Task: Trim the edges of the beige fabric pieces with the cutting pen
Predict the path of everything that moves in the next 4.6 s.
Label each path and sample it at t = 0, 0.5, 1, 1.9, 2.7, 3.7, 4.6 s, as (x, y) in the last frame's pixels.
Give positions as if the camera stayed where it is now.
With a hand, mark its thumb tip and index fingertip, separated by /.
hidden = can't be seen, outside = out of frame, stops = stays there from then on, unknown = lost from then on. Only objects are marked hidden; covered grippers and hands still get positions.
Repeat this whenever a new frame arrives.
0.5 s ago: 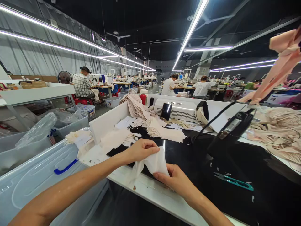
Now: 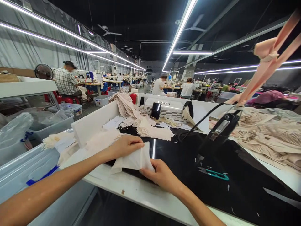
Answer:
beige fabric piece: (136, 159) (150, 164) (150, 165) (147, 163) (146, 163) (143, 164) (143, 160)
left hand: (143, 143)/(140, 149) (156, 180)/(150, 173) (153, 179)/(153, 174) (118, 150)/(122, 158) (141, 175)/(142, 172) (115, 158)/(123, 166) (156, 177)/(161, 175)
right hand: (138, 171)/(146, 173) (163, 156)/(154, 154) (166, 160)/(152, 158) (168, 175)/(154, 176) (167, 177)/(153, 176) (168, 178)/(152, 176) (206, 139)/(229, 123)

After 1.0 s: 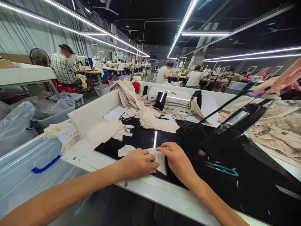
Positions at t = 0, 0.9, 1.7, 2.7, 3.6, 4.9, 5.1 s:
black electric cutting pen: (234, 127) (234, 127) (234, 127) (234, 127) (234, 127) (230, 146) (227, 145)
beige fabric piece: (153, 157) (150, 155) (149, 155) (146, 155) (145, 151) stops
left hand: (156, 171)/(156, 166) (120, 141)/(125, 149) (144, 167)/(145, 163) (117, 149)/(125, 157) (159, 169)/(164, 167) (172, 173)/(169, 174) (172, 173)/(169, 174)
right hand: (170, 152)/(155, 150) (172, 168)/(157, 167) (171, 169)/(156, 167) (171, 170)/(155, 168) (220, 134)/(250, 115) (201, 143)/(221, 132) (199, 142)/(218, 132)

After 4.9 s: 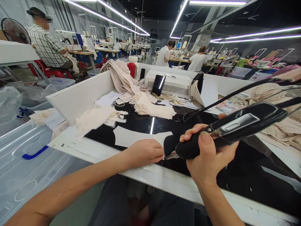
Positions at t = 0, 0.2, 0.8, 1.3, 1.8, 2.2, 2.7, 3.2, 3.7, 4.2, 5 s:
black electric cutting pen: (228, 130) (225, 129) (224, 130) (224, 130) (224, 130) (223, 129) (223, 129) (222, 126) (220, 125) (219, 126) (218, 129)
left hand: (164, 157)/(161, 158) (164, 157)/(161, 158) (162, 153)/(163, 155) (159, 157)/(162, 159) (160, 158)/(160, 158) (160, 157)/(161, 157) (158, 158)/(159, 158) (157, 158)/(159, 158) (157, 158)/(159, 159) (158, 158)/(159, 159) (157, 155)/(161, 154)
right hand: (196, 128)/(219, 116) (193, 127)/(216, 116) (193, 129)/(216, 118) (193, 129)/(216, 120) (193, 129)/(215, 121) (193, 129)/(213, 122) (190, 127)/(206, 126) (192, 123)/(206, 127) (189, 123)/(203, 128) (188, 124)/(202, 127) (186, 127)/(200, 130)

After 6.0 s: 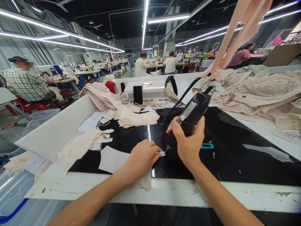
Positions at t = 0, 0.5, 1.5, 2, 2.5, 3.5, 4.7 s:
left hand: (158, 154)/(157, 155) (158, 151)/(155, 155) (161, 152)/(158, 157) (161, 151)/(158, 156) (161, 151)/(159, 156) (161, 154)/(160, 155) (152, 156)/(153, 161)

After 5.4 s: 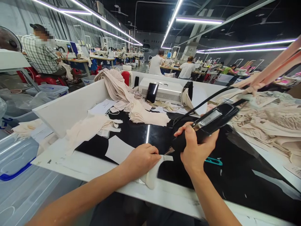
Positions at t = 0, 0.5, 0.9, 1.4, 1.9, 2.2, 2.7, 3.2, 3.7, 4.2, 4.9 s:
black electric cutting pen: (207, 124) (214, 126) (215, 130) (221, 130) (219, 130) (219, 131) (224, 137) (225, 141) (223, 141) (214, 129) (203, 126)
beige fabric piece: (127, 152) (128, 152) (127, 151) (128, 151) (128, 151) (127, 153) (135, 148) (135, 148) (136, 149) stops
left hand: (159, 159)/(157, 161) (157, 157)/(157, 162) (158, 158)/(157, 162) (157, 157)/(157, 161) (157, 157)/(157, 161) (156, 160)/(158, 161) (145, 157)/(154, 160) (146, 157)/(150, 163) (164, 193)/(162, 163) (165, 198)/(163, 163) (165, 197)/(163, 163)
right hand: (185, 123)/(197, 127) (192, 123)/(203, 128) (191, 127)/(205, 126) (195, 127)/(210, 128) (193, 127)/(208, 129) (193, 128)/(207, 131) (195, 133)/(211, 136) (193, 136)/(210, 142) (191, 138)/(208, 142) (190, 127)/(202, 132) (181, 124)/(192, 128)

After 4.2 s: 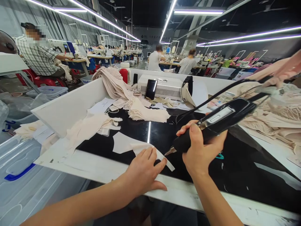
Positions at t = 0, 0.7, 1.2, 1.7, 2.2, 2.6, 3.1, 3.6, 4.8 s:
black electric cutting pen: (214, 122) (203, 120) (197, 117) (197, 116) (193, 115) (203, 116) (219, 129) (215, 130) (218, 131)
beige fabric piece: (137, 146) (138, 147) (138, 146) (138, 146) (138, 146) (149, 152) (150, 149) (148, 149) (144, 148)
left hand: (166, 192)/(164, 159) (167, 192)/(164, 159) (168, 193)/(165, 159) (163, 178)/(160, 156) (163, 180)/(160, 158) (140, 151)/(147, 156) (145, 157)/(146, 157) (146, 162)/(145, 161) (158, 167)/(158, 167)
right hand: (190, 121)/(202, 126) (180, 119)/(192, 122) (176, 116)/(187, 119) (174, 117)/(188, 120) (172, 116)/(183, 118) (179, 116)/(192, 118) (190, 128)/(204, 126) (187, 130)/(202, 123) (188, 131)/(205, 123)

